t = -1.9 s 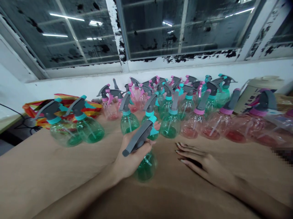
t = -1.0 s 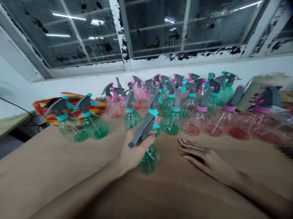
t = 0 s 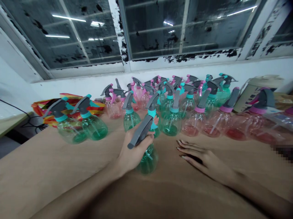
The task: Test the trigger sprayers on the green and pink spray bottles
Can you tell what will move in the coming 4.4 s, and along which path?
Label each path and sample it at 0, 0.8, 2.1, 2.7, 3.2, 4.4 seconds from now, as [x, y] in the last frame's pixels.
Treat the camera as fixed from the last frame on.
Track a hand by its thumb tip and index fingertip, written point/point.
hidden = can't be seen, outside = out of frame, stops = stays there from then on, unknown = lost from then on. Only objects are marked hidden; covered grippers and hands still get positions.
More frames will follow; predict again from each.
green spray bottle: [146, 151] [147, 155] [113, 124] stops
green spray bottle: [131, 119] [131, 119] [131, 119] [130, 124] [120, 196] [150, 156]
left hand: [152, 135]/[155, 132] [162, 140]/[158, 123] [114, 114]/[109, 109] [93, 140]/[86, 125] [131, 168]/[129, 147] [157, 140]/[162, 129]
right hand: [186, 159]/[177, 150] [186, 159]/[177, 151] [139, 137]/[141, 126] [124, 125]/[134, 118] [114, 202]/[133, 174] [187, 157]/[180, 145]

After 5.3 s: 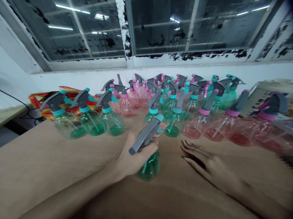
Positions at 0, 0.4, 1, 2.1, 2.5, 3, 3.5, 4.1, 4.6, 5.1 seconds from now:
green spray bottle: [148, 157] [148, 158] hidden [146, 156] [145, 157] [144, 159] [135, 165] [129, 132] [132, 122] [131, 119]
green spray bottle: [153, 117] [153, 117] [153, 117] [153, 117] [153, 117] [153, 117] [153, 117] [152, 123] [153, 131] [150, 153]
left hand: [156, 141]/[162, 127] [158, 141]/[164, 133] unknown
right hand: [189, 161]/[181, 147] [189, 160]/[181, 148] [189, 161]/[182, 148] [189, 160]/[181, 147] [189, 161]/[182, 147] [190, 161]/[182, 149] [168, 129]/[169, 122] [146, 115]/[156, 112] [147, 124]/[158, 125] [144, 155]/[157, 145]

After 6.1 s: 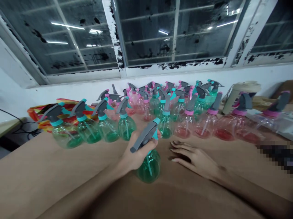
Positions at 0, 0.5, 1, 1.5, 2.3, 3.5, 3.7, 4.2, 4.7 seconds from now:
left hand: [156, 140]/[159, 138] [158, 140]/[165, 131] [158, 141]/[164, 138] unknown

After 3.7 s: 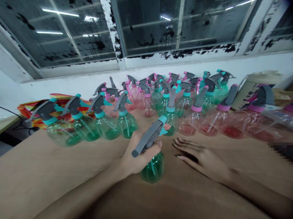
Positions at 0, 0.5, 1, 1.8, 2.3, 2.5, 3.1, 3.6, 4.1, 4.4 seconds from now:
green spray bottle: [152, 159] [151, 160] [151, 160] [147, 163] [147, 128] [147, 124] [146, 119] stops
green spray bottle: [170, 120] [170, 120] [170, 120] [170, 120] [170, 120] [170, 120] [170, 120] [167, 127] [159, 181] [156, 177]
left hand: [161, 142]/[167, 136] [160, 143]/[164, 139] [164, 140]/[168, 131] [163, 154]/[153, 122] [127, 166]/[128, 161] [129, 165]/[131, 163] [134, 164]/[136, 162] [146, 162]/[147, 159] [174, 155]/[172, 133] [161, 150]/[170, 135]
right hand: [181, 159]/[174, 145] [182, 159]/[174, 145] [182, 159]/[174, 145] [145, 168]/[158, 148] [144, 132]/[154, 121] [144, 127]/[152, 116] [173, 117]/[179, 115] [161, 124]/[175, 119] [144, 194]/[168, 157] [174, 166]/[173, 148]

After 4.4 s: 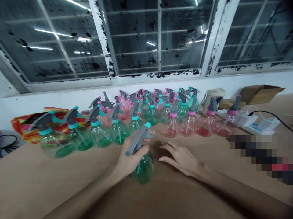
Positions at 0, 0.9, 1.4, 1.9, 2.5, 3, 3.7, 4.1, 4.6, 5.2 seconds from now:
left hand: [147, 145]/[153, 133] [149, 145]/[156, 133] [148, 147]/[153, 142] [149, 147]/[156, 134] [147, 146]/[152, 141] [149, 145]/[155, 134] [151, 142]/[154, 137] [150, 142]/[154, 134] [152, 142]/[154, 137] [156, 144]/[155, 132]
right hand: [159, 161]/[159, 149] [165, 165]/[159, 146] [166, 163]/[159, 146] [166, 164]/[160, 147] [166, 164]/[160, 147] [166, 164]/[160, 147] [166, 164]/[160, 147] [164, 168]/[158, 149] [155, 181]/[154, 153] [139, 174]/[146, 152]

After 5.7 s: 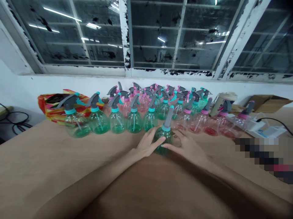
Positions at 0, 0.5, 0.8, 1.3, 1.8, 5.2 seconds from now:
green spray bottle: [163, 139] [166, 135] [168, 127] [168, 121] [167, 119] [167, 119]
left hand: [165, 138]/[163, 127] [162, 136]/[159, 131] [158, 138]/[157, 140] [158, 140]/[157, 143] [158, 140]/[157, 143] unknown
right hand: [165, 145]/[167, 131] [170, 138]/[171, 129] [169, 130]/[175, 123] [167, 123]/[176, 120] [184, 121]/[186, 120] [174, 153]/[168, 145]

